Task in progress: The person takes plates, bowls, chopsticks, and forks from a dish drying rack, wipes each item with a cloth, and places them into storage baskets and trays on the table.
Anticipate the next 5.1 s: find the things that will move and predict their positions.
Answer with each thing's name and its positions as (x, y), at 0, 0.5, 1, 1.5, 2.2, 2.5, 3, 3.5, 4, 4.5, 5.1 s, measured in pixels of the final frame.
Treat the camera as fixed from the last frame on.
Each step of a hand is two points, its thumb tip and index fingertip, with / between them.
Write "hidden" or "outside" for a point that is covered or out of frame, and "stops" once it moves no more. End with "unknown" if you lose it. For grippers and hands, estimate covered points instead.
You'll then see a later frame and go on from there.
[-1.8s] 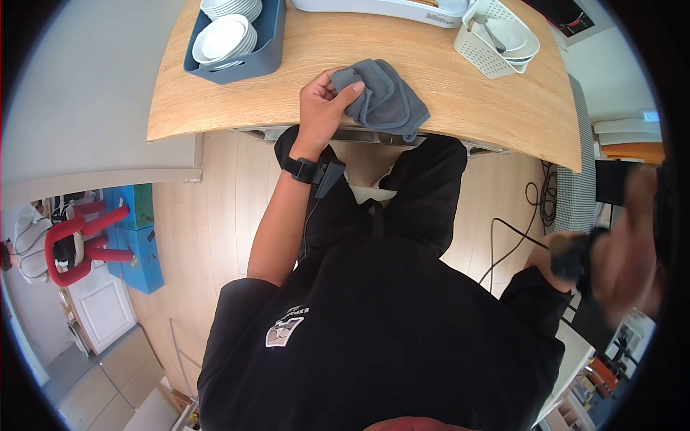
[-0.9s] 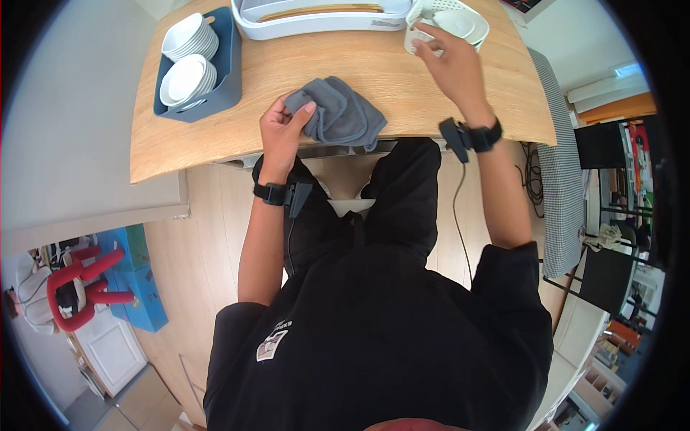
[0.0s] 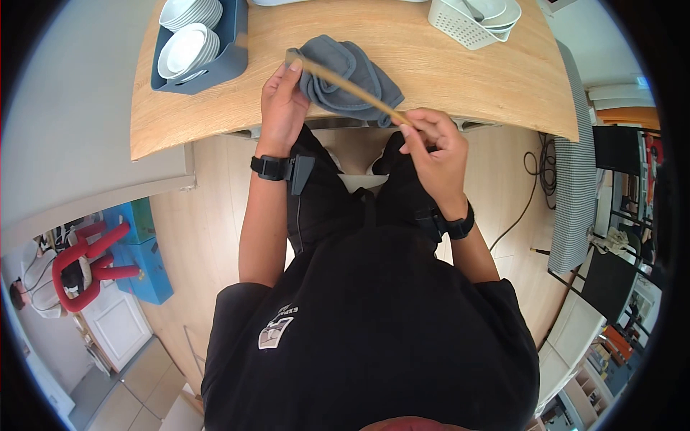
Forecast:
wooden chopstick: (345, 84) (338, 88) (312, 66) (302, 59) (386, 84) (454, 40) (428, 7) outside outside outside outside
left hand: (294, 63)/(307, 53) (299, 65)/(311, 55) (321, 74)/(322, 66) (329, 76)/(326, 70) (311, 66)/(310, 56) stops
right hand: (410, 125)/(412, 112) (389, 136)/(386, 128) (362, 116)/(364, 108) (355, 106)/(358, 99) (459, 113)/(459, 106) (477, 105)/(474, 98) (432, 76)/(433, 64) (381, 40)/(386, 35) (372, 32)/(377, 29) outside outside

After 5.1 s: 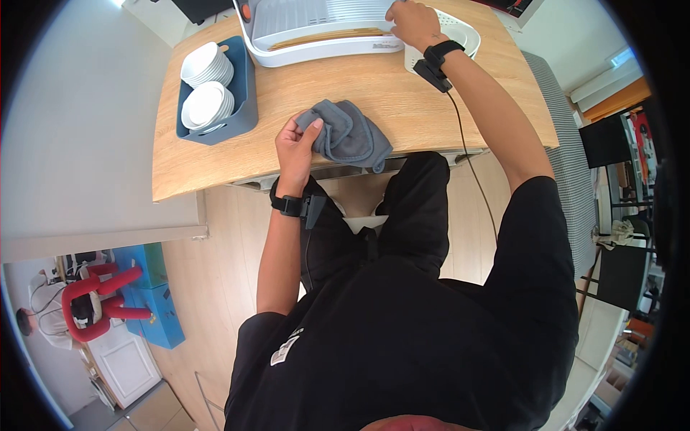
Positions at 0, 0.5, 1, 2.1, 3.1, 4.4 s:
gray cloth: (347, 135) (348, 134) (346, 134) (333, 126) (338, 127) (342, 128)
metal fork: (437, 48) (437, 48) (435, 47) (335, 125) (328, 134) (342, 142)
left hand: (319, 121)/(316, 110) (316, 119)/(314, 109) (314, 119)/(313, 109) (291, 114)/(301, 106) (299, 116)/(307, 108) (299, 114)/(308, 108)
right hand: (398, 20)/(396, 19) (447, 48)/(466, 51) (442, 53)/(455, 57) (379, 142)/(379, 145) (362, 162)/(352, 179) (370, 180)/(374, 164)

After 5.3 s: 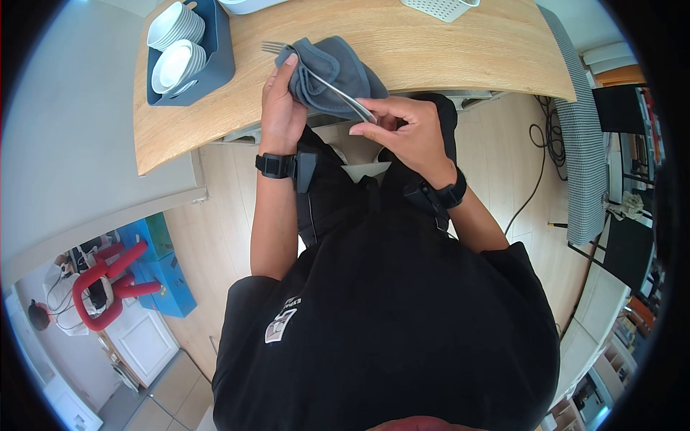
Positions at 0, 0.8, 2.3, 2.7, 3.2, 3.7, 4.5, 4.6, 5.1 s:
gray cloth: (334, 75) (375, 116) (320, 79) (319, 81) (320, 80) (321, 82) (302, 82) (298, 82) (344, 91)
metal fork: (323, 83) (405, 64) outside outside outside outside outside outside hidden
metal fork: outside outside outside outside outside outside outside outside (359, 89)
left hand: (288, 57)/(305, 52) (384, 117)/(380, 104) (284, 60)/(282, 55) (284, 60)/(281, 54) (283, 60)/(279, 54) (281, 60)/(279, 55) (248, 64)/(264, 58) (243, 66)/(262, 59) (304, 68)/(323, 61)
right hand: (356, 131)/(359, 100) (413, 58)/(403, 63) outside outside outside outside outside outside (376, 102)/(383, 104)

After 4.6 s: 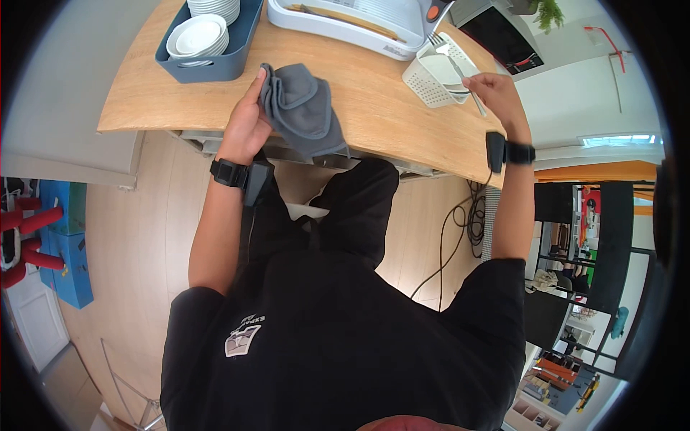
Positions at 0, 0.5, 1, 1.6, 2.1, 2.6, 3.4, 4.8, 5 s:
gray cloth: (302, 110) (343, 135) (342, 142) (348, 144) (358, 161) (358, 179) (357, 174) (299, 119) (299, 122)
metal fork: (458, 71) (356, 139) (350, 143) (353, 139) (366, 138) (422, 141) (424, 137) (345, 8) (343, 8)
left hand: (264, 72)/(282, 74) (321, 102)/(336, 103) (332, 113)/(339, 111) (341, 117)/(347, 113) (366, 149)/(366, 147) (366, 176)/(368, 169) (365, 160)/(368, 158) (293, 83)/(294, 78) (293, 84)/(294, 79)
right hand: (464, 84)/(466, 88) (363, 154)/(366, 158) (361, 171)/(368, 173) (359, 169)/(364, 170) (385, 151)/(388, 148) (445, 136)/(443, 133) (427, 139)/(422, 129) (370, 12)/(374, 9) (368, 9)/(371, 7)

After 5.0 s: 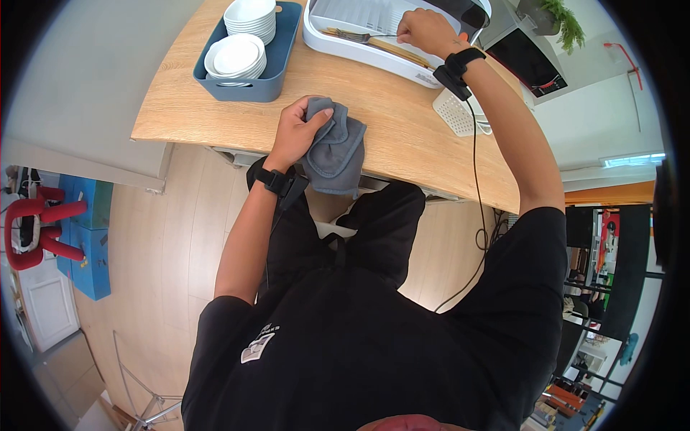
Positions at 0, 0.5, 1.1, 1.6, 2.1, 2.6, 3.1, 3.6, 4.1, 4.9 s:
gray cloth: (334, 149) (334, 148) (334, 147) (335, 145) (335, 147) (326, 130) (384, 101) (404, 127) (401, 109) (400, 103)
metal fork: (377, 36) (372, 35) (366, 42) (367, 40) (391, 51) hidden hidden hidden hidden hidden
right hand: (401, 36)/(404, 34) (394, 38)/(397, 34) (394, 49)/(392, 45) (393, 50)/(391, 43) (472, 66)/(494, 94) (387, 236)/(404, 220) (381, 208)/(411, 189) (384, 203)/(411, 189) (375, 201)/(402, 187) (367, 209)/(380, 196)

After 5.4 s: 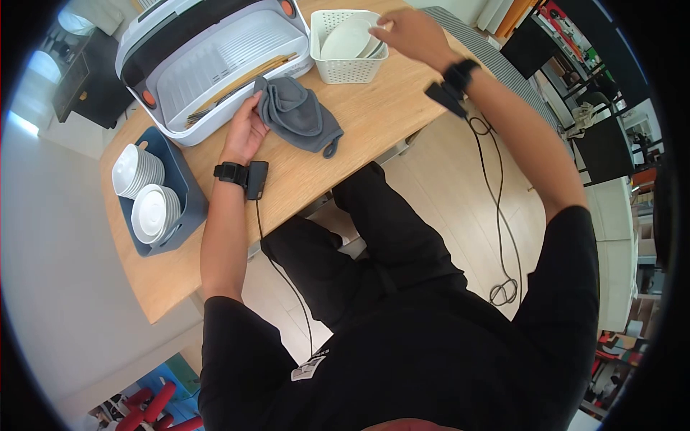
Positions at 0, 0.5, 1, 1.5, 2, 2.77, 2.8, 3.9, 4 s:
gray cloth: (298, 113) (294, 112) (289, 108) (300, 111) (318, 137) (294, 127) (297, 127) (334, 185) (318, 179)
small white plate: (346, 40) (344, 41) (357, 5) (414, 139) (352, 185) (355, 154) (355, 153) (367, 132) (365, 132)
left hand: (256, 92)/(269, 88) (252, 91)/(266, 86) (248, 91)/(263, 85) (269, 93)/(277, 92) (347, 154)/(336, 134) (299, 137)/(287, 125) (298, 134)/(287, 124) (307, 167)/(320, 158) (288, 167)/(301, 157)
right hand: (376, 23)/(389, 22) (366, 28)/(374, 32) outside/(389, 5) (444, 158)/(432, 152) (367, 185)/(352, 175) (397, 145)/(378, 144) (397, 143)/(379, 144) (389, 115)/(386, 110) (389, 116)/(383, 110)

